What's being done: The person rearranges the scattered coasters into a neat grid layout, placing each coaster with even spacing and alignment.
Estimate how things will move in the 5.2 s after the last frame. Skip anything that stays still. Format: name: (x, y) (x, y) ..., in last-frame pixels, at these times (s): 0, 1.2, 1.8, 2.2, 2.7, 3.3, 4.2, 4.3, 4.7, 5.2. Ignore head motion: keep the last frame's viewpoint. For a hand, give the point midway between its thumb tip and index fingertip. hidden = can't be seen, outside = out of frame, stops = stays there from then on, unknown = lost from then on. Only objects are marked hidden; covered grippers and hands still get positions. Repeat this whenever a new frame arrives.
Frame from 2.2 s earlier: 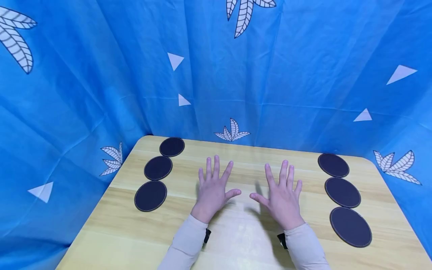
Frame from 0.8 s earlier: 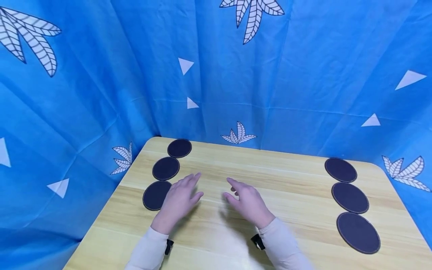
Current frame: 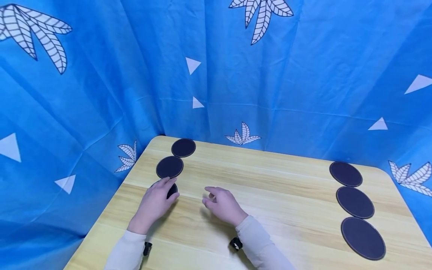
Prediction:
round black coaster: (163, 194) (161, 194) (162, 194) (162, 194) (162, 191) (166, 187) (175, 182) (176, 181) (181, 181) (187, 180)
left hand: (173, 186) (148, 191) (149, 191) (149, 192) (148, 192) (151, 186) (161, 180) (161, 180) (166, 179) (173, 177)
right hand: (201, 194) (179, 189) (171, 191) (170, 192) (169, 191) (173, 183) (182, 179) (182, 178) (187, 177) (194, 176)

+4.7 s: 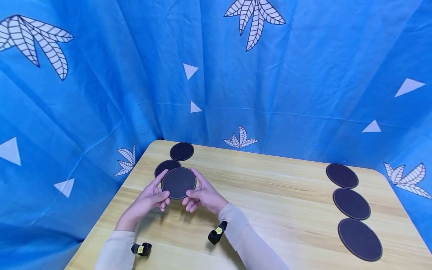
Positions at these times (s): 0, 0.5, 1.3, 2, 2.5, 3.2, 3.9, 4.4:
round black coaster: (179, 183) (184, 182) (199, 179) (209, 178) (216, 177) (224, 175) (231, 174) (236, 172)
left hand: (164, 182) (171, 179) (185, 176) (196, 175) (202, 174) (210, 172) (218, 170) (224, 168)
right hand: (185, 180) (191, 178) (206, 176) (217, 175) (224, 174) (232, 173) (239, 171) (245, 171)

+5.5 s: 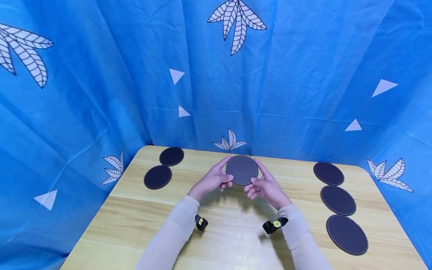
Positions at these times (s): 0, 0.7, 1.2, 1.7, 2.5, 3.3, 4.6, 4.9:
round black coaster: (242, 170) (253, 169) (258, 167) (260, 165) (263, 165) (271, 164) (274, 168) (274, 168)
left hand: (230, 166) (241, 164) (246, 161) (248, 160) (252, 161) (260, 161) (263, 165) (263, 164)
right hand: (250, 169) (261, 168) (266, 166) (269, 165) (272, 165) (280, 164) (283, 169) (284, 169)

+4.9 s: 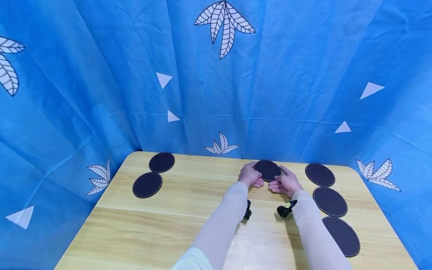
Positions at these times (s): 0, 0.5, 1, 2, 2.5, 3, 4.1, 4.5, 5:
left hand: (256, 168) (253, 172) (249, 175) (198, 182) (162, 180) (140, 182) (132, 186) stops
right hand: (276, 172) (272, 171) (250, 176) (221, 179) (199, 183) (181, 187) (157, 188) (154, 189) (154, 191)

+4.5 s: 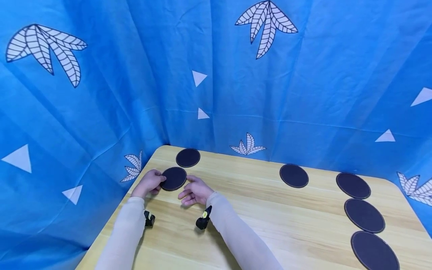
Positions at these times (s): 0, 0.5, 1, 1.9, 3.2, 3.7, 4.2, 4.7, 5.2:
round black coaster: (173, 178) (174, 179) (178, 180) (193, 175) (216, 171) (227, 173) (234, 172) (240, 172) (247, 173)
left hand: (159, 177) (160, 178) (164, 176) (179, 172) (204, 169) (215, 169) (221, 168) (228, 168) (234, 168)
right hand: (181, 183) (182, 185) (186, 177) (200, 171) (224, 168) (235, 169) (242, 168) (249, 169) (255, 170)

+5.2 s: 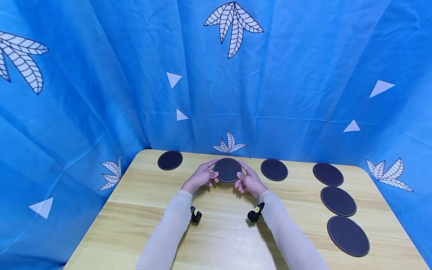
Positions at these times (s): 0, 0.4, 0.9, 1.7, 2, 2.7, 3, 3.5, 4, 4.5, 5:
round black coaster: (227, 170) (233, 170) (239, 170) (244, 169) (246, 168) stops
left hand: (215, 167) (220, 167) (225, 166) (232, 166) (232, 165) (233, 164) (234, 164) (235, 165) (236, 165) (234, 166) (224, 169)
right hand: (235, 167) (242, 167) (247, 168) (255, 168) (256, 167) (257, 165) (258, 166) (259, 167) stops

